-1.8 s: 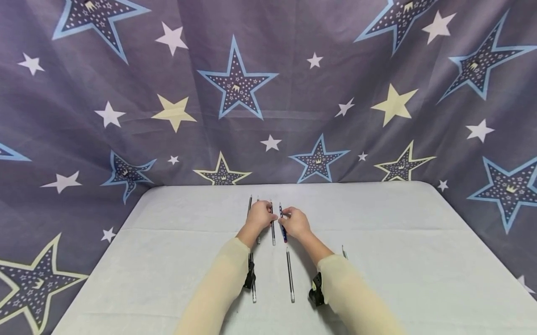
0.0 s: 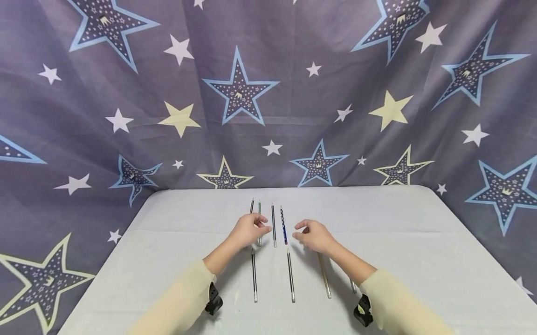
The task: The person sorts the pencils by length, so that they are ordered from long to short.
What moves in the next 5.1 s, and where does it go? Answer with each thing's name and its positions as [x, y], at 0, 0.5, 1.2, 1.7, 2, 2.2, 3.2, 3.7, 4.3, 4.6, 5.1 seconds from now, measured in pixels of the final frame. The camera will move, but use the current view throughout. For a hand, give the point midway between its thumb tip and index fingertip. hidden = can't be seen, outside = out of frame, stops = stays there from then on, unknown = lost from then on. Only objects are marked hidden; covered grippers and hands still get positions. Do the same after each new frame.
black striped pencil: [254, 274] [254, 274] [254, 274] [254, 275] [254, 276] [254, 276] [248, 276] [247, 270] [255, 267] [263, 263] [275, 256]
black striped pencil: [291, 274] [291, 274] [291, 274] [291, 275] [292, 275] [294, 275] [297, 274] [294, 270] [289, 265] [291, 263] [298, 258]
left hand: [264, 224] [256, 240] [248, 256] [250, 259] [251, 260] [252, 260] [249, 258] [246, 252] [252, 247] [258, 245] [269, 240]
right hand: [289, 231] [290, 241] [284, 255] [283, 257] [281, 260] [281, 261] [285, 266] [282, 262] [280, 257] [282, 255] [289, 249]

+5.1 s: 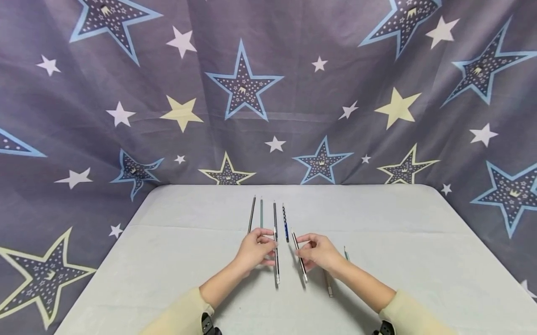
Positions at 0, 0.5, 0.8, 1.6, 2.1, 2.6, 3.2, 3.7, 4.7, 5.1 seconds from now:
black striped pencil: [276, 254] [287, 245] [292, 233] [297, 223] stops
black striped pencil: [300, 256] [307, 250] [311, 244] [312, 238] [315, 237] [317, 239] [318, 236] [322, 230] [316, 227] [314, 225]
left hand: [271, 237] [281, 228] [286, 219] [291, 208] [292, 208] [293, 210] [295, 213] stops
right hand: [290, 247] [298, 241] [302, 236] [305, 230] [308, 229] [309, 230] [311, 227] [315, 222] [309, 217] [307, 216]

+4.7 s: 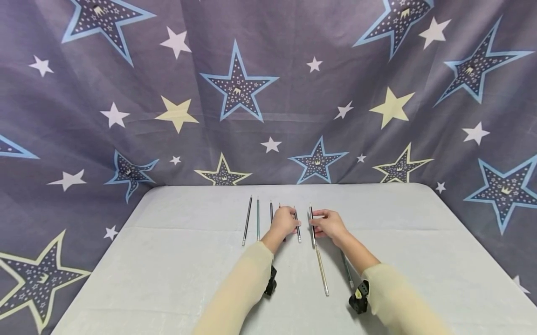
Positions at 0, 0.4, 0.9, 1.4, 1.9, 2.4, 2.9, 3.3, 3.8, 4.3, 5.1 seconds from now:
left hand: [292, 216] [293, 215] [293, 215] [292, 215] [292, 215] [293, 215] [292, 215] [292, 215] [292, 216] [293, 215] [301, 225]

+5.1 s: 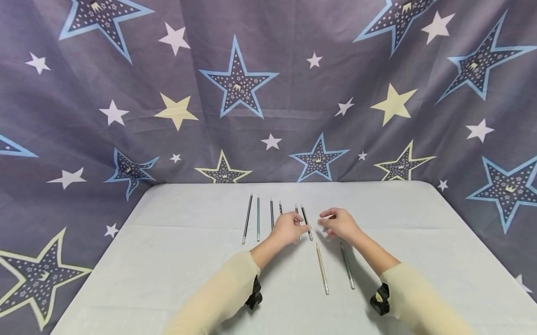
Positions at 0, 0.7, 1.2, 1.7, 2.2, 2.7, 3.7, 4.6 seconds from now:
yellow pencil: [322, 268] [322, 268] [323, 269] [317, 267] [316, 266] [305, 259] [298, 260] [307, 253]
green pencil: [347, 266] [347, 266] [347, 266] [350, 264] [341, 257] [328, 257] [318, 260] [325, 255]
left hand: [301, 223] [316, 258] [318, 259] [314, 258] [313, 254] [300, 246] [292, 248] [302, 243]
right hand: [315, 218] [337, 245] [337, 254] [338, 255] [331, 249] [318, 248] [309, 250] [316, 246]

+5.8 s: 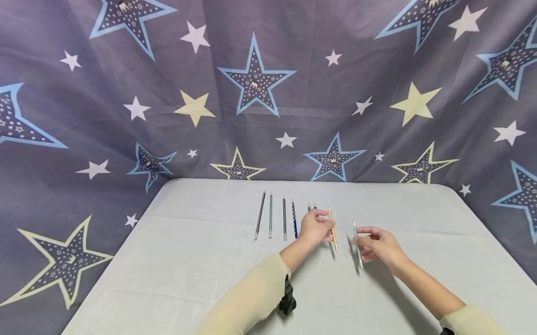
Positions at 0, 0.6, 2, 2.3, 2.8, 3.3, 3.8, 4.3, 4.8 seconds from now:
green pencil: [357, 243] [359, 244] [360, 245] [359, 244] [359, 238] [357, 231] [352, 225] [349, 222] [346, 222]
right hand: [348, 233] [348, 235] [350, 234] [350, 234] [350, 228] [349, 221] [344, 216] [341, 213] [338, 213]

